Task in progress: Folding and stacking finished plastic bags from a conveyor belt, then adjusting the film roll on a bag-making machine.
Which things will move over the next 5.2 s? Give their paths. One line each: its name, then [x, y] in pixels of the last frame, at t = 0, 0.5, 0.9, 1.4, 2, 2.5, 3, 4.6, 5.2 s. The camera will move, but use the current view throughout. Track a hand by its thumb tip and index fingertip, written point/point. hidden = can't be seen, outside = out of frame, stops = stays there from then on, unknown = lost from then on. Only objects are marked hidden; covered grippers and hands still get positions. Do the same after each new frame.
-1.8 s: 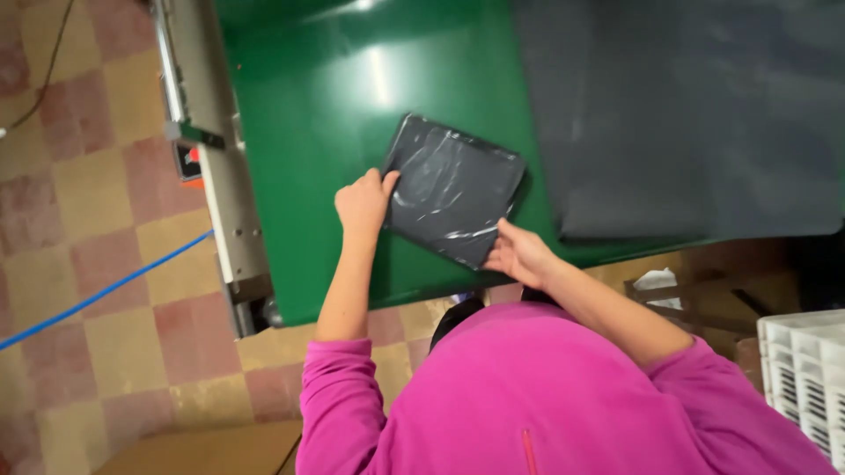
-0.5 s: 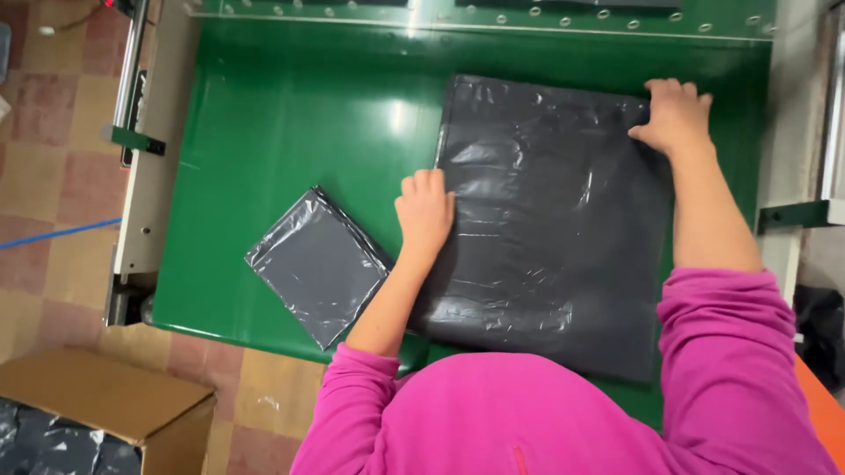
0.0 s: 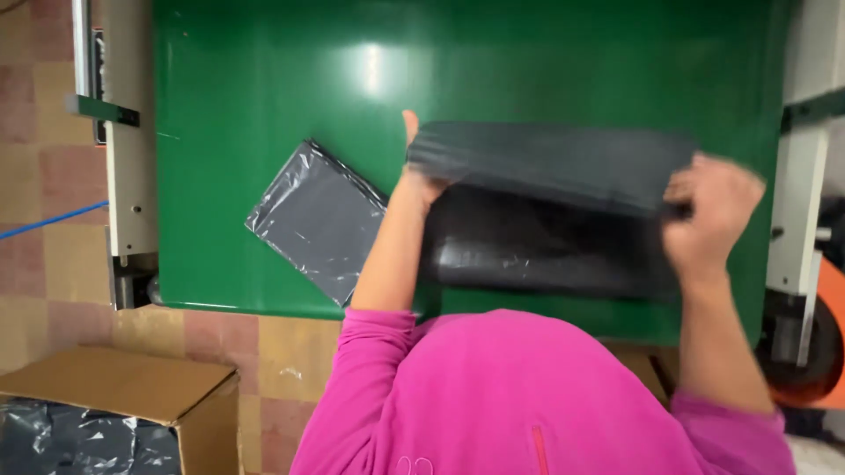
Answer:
matte dark gray plastic bag bundle: [552, 198] [549, 231] [602, 267] [629, 252] [450, 246] [294, 232] [311, 237] outside hidden
left hand: [412, 112]/[460, 123] [471, 289]/[467, 248] [572, 262]/[550, 275] [588, 202]/[567, 191] [361, 248]/[348, 232] [295, 197]/[261, 173] [292, 198]/[280, 178] outside/[475, 463] [326, 346]/[329, 334]
right hand: [676, 196]/[670, 200] [601, 309]/[599, 272] [557, 332]/[558, 307] [649, 313]/[635, 298] [519, 261]/[534, 244] [316, 274]/[321, 238] [301, 280]/[311, 233] unknown

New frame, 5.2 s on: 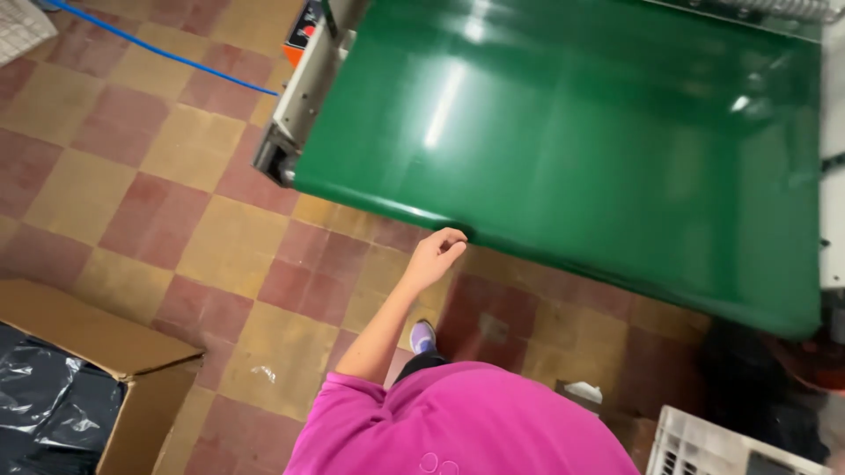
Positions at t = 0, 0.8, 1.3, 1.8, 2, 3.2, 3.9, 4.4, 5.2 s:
glossy black plastic bag bundle: hidden [454, 9] [435, 110] [448, 90] [457, 86] [455, 77] [431, 116] [430, 115] [467, 158]
matte dark gray plastic bag bundle: hidden [667, 63] [659, 170] [658, 163] [648, 175] stops
left hand: [462, 245]/[463, 239] [428, 228]/[433, 236] [391, 226]/[404, 234] [426, 77]/[426, 75] outside [390, 102]/[373, 73] [341, 36]/[388, 62] [359, 139]/[350, 101] [422, 121]/[409, 127]
right hand: [799, 369]/[810, 365] [651, 278]/[636, 284] [652, 297]/[639, 291] [731, 133]/[715, 120] [582, 115]/[570, 130] [531, 50]/[546, 30] [502, 84]/[495, 74] [477, 179]/[470, 155] [492, 184]/[472, 183]

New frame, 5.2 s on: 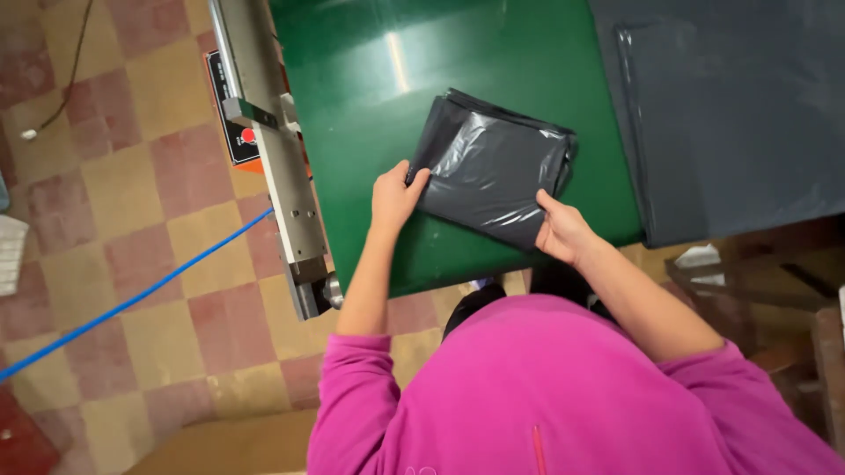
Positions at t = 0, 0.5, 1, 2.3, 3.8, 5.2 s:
matte dark gray plastic bag bundle: [733, 119] [747, 70] [766, 47] [791, 51] outside [482, 173]
left hand: [426, 170]/[415, 179] [525, 136]/[495, 113] [669, 41]/[662, 1] [573, 38]/[630, 31] [839, 52]/[827, 42] [294, 145]/[250, 139]
right hand: [542, 190]/[517, 196] outside outside outside outside [522, 148]/[519, 130]

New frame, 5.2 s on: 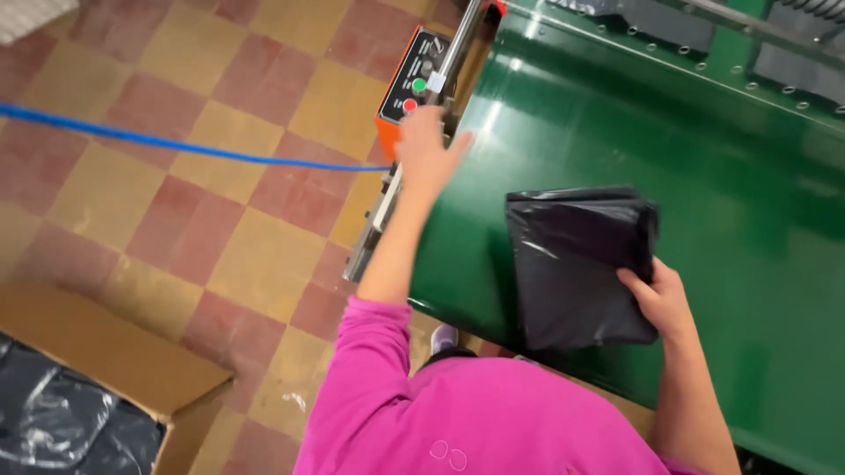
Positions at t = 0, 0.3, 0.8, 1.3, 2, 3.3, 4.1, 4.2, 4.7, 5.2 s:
matte dark gray plastic bag bundle: [584, 268] [652, 286] [716, 333] outside outside outside hidden hidden hidden hidden
glossy black plastic bag bundle: [640, 18] [640, 18] [640, 18] [640, 18] [640, 18] [640, 18] [553, 250] [567, 235] [567, 175] [567, 175]
matte dark gray plastic bag bundle: [803, 63] [803, 63] [803, 63] [803, 63] [803, 63] [803, 63] [813, 325] [799, 308] [829, 296] hidden
left hand: [478, 145]/[449, 115] [437, 129]/[413, 97] [434, 128]/[417, 104] [455, 166]/[448, 140] [591, 399]/[587, 378] [517, 366]/[521, 364] [509, 310]/[507, 297] [563, 233]/[557, 221] [520, 229]/[513, 214] outside
right hand: [622, 271]/[626, 257] [683, 308]/[690, 295] [733, 372]/[752, 358] outside outside [779, 462]/[749, 446] outside outside [650, 280]/[681, 255] [202, 404]/[168, 394]

